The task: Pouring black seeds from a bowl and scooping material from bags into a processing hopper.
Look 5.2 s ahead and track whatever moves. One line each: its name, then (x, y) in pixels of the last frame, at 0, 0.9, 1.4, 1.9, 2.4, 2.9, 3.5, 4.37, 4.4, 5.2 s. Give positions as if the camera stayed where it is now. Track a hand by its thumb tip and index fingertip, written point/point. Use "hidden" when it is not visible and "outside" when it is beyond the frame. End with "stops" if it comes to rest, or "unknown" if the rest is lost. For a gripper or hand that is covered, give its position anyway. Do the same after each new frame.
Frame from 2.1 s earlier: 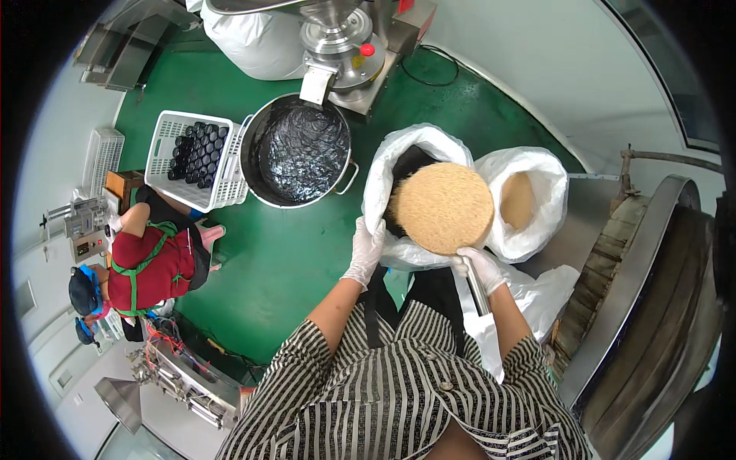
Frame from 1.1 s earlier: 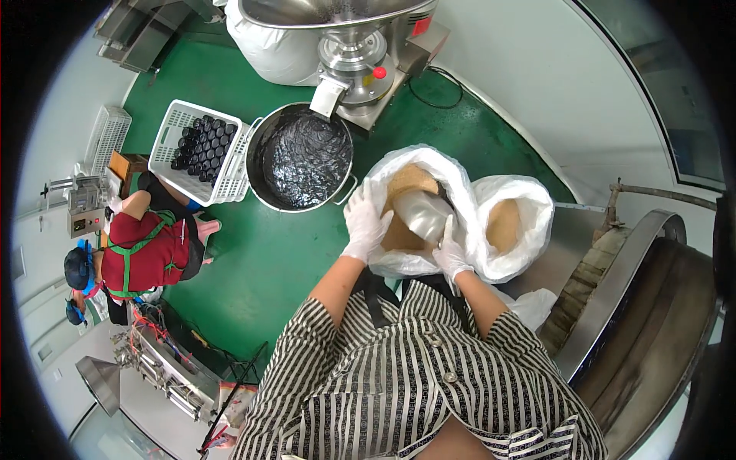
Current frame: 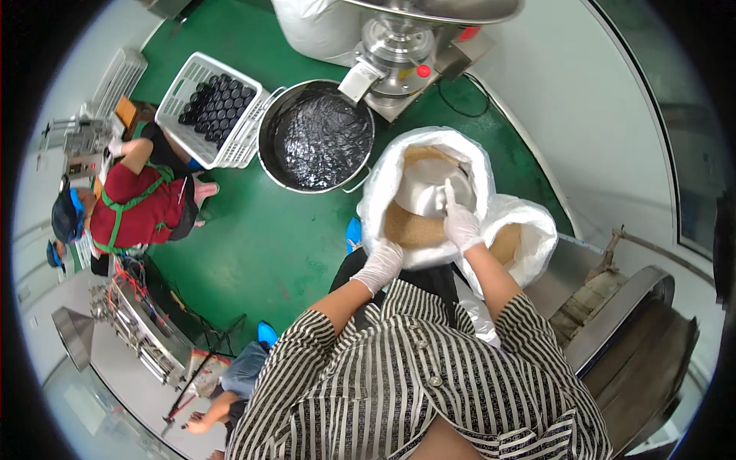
metal scoop with handle: (432, 190) (422, 187) (427, 230) (421, 231) (429, 210) (429, 210) (429, 201) (425, 225) (424, 228) (441, 207)
large white sack of black and tan seeds: (428, 198) (429, 209) (427, 219) stops
left hand: (397, 262)/(397, 255) (388, 215)/(379, 209) (387, 221)/(383, 219) (386, 231)/(375, 229) (402, 263)/(392, 261) (406, 279)/(409, 268) (393, 243)/(388, 228) (394, 233)/(399, 233) stops
right hand: (450, 215)/(449, 179) (446, 205)/(433, 177) (471, 239)/(457, 208) (453, 247)/(440, 216) (459, 223)/(469, 200) (489, 242)/(477, 240) (445, 216)/(454, 188) (442, 239)/(461, 214) (447, 246)/(464, 218) (470, 226)/(477, 195)

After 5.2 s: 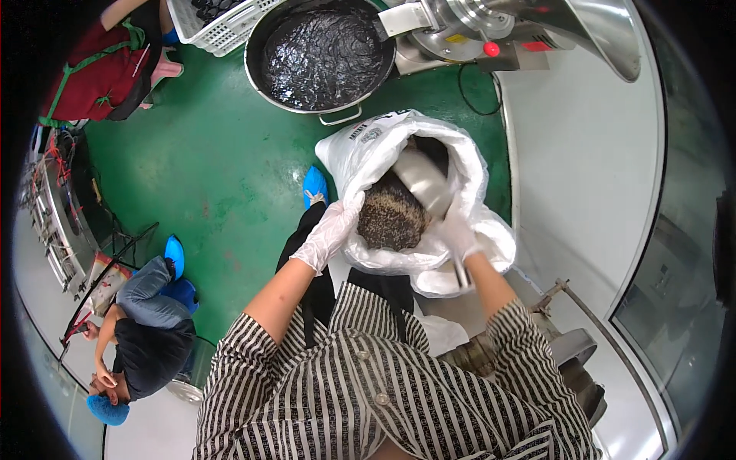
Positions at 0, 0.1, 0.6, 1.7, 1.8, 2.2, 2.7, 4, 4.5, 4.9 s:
metal scoop with handle: (424, 184) (442, 161) (416, 183) (414, 203) (416, 199) (398, 177) (393, 178) (382, 184) (409, 183) (394, 218)
left hand: (363, 194)/(366, 192) (369, 191)/(372, 189) (360, 197)/(360, 192) (358, 191)/(360, 186) (357, 196)/(357, 193) (360, 233)/(361, 227) (360, 230)/(360, 234) (346, 213)/(322, 191) (356, 201)/(352, 205) (353, 201)/(347, 210)
right hand: (440, 215)/(461, 188) (445, 190)/(467, 170) (436, 208)/(456, 177) (441, 218)/(455, 187) (447, 223)/(456, 184) (418, 199)/(389, 174) (407, 192)/(382, 173) (399, 191)/(377, 171) (439, 193)/(410, 169) (418, 233)/(399, 201)

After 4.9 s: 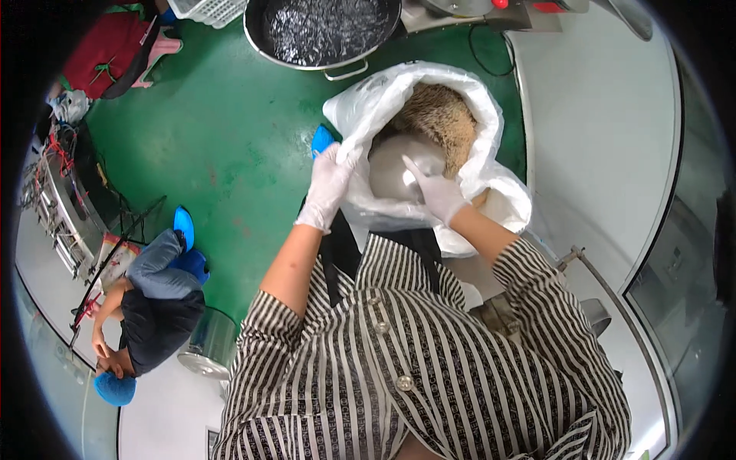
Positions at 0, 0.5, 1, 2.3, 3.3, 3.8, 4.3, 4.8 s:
metal scoop with handle: (406, 168) (391, 138) (423, 120) (430, 125) (413, 148) (440, 134) (409, 176) (435, 163)
left hand: (362, 150)/(356, 160) (362, 147)/(363, 148) (367, 149)/(371, 149) (369, 165)/(373, 166) (366, 134)/(352, 125) (368, 174)/(351, 150) (358, 199)/(361, 188) (356, 181)/(358, 170)
right hand: (431, 187)/(411, 153) (420, 166)/(430, 126) (440, 144)/(454, 107) (430, 155)/(462, 135) (426, 189)/(457, 161) (443, 163)/(457, 155) (403, 196)/(405, 199) (438, 192)/(436, 197)

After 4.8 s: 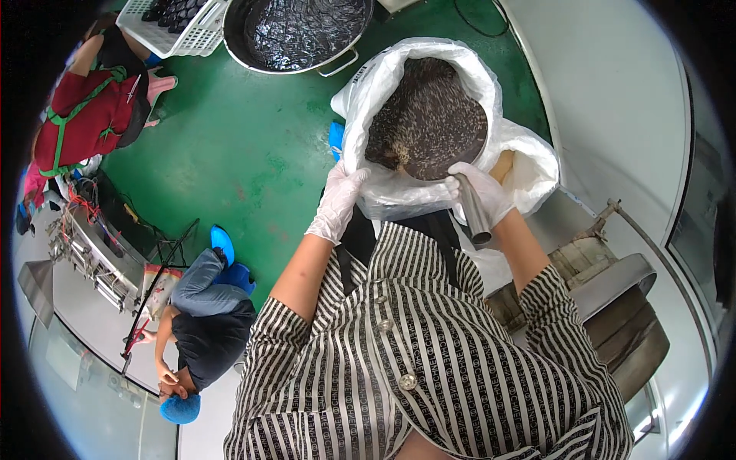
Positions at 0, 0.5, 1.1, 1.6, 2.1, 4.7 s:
metal scoop with handle: (443, 138) (459, 124) (413, 153) (428, 150) (428, 153) (376, 151)
large white sack of black and tan seeds: (419, 125) (415, 125) (412, 125) (408, 127) (407, 125) (366, 146)
left hand: (367, 173)/(367, 161) (370, 172)/(354, 166) (362, 151)/(324, 123) (354, 118)/(338, 119) (365, 89)/(370, 52) (388, 82)/(390, 82)
right hand: (453, 167)/(451, 172) (482, 162)/(487, 133) (449, 161)/(447, 125) (412, 177)/(408, 183) (390, 162)/(408, 181) (361, 199)/(366, 193)

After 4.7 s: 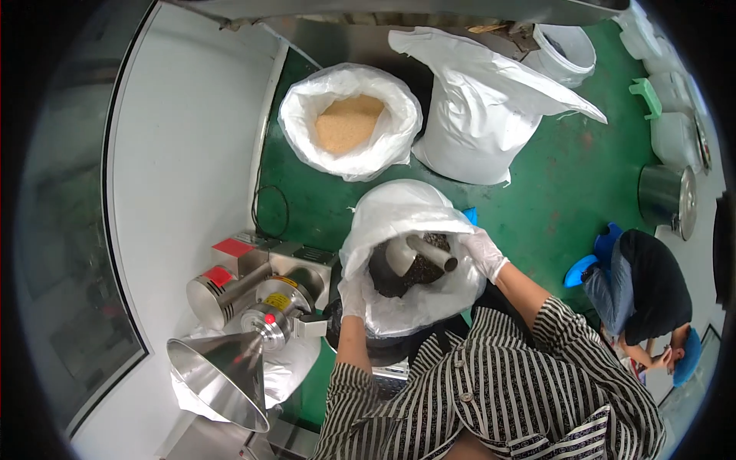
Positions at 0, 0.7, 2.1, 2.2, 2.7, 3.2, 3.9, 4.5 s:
metal scoop with handle: (408, 253) (408, 253) (395, 223) (389, 228) (400, 205) (423, 194) (414, 192) (430, 202)
large white sack of black and tan seeds: (412, 255) (414, 220) (414, 211) stops
left hand: (362, 270)/(361, 268) (355, 203)/(357, 210) (388, 158)/(381, 162) (384, 155)/(379, 162) (373, 148)/(370, 156) (352, 181)/(357, 169) (339, 177)/(348, 165) (341, 179)/(349, 167)
right hand: (452, 238)/(447, 229) (471, 187)/(482, 166) (391, 250)/(422, 237) (392, 259)/(424, 244) (390, 233)/(422, 219) (409, 213)/(440, 206) (397, 216)/(433, 203) (412, 222)/(446, 209)

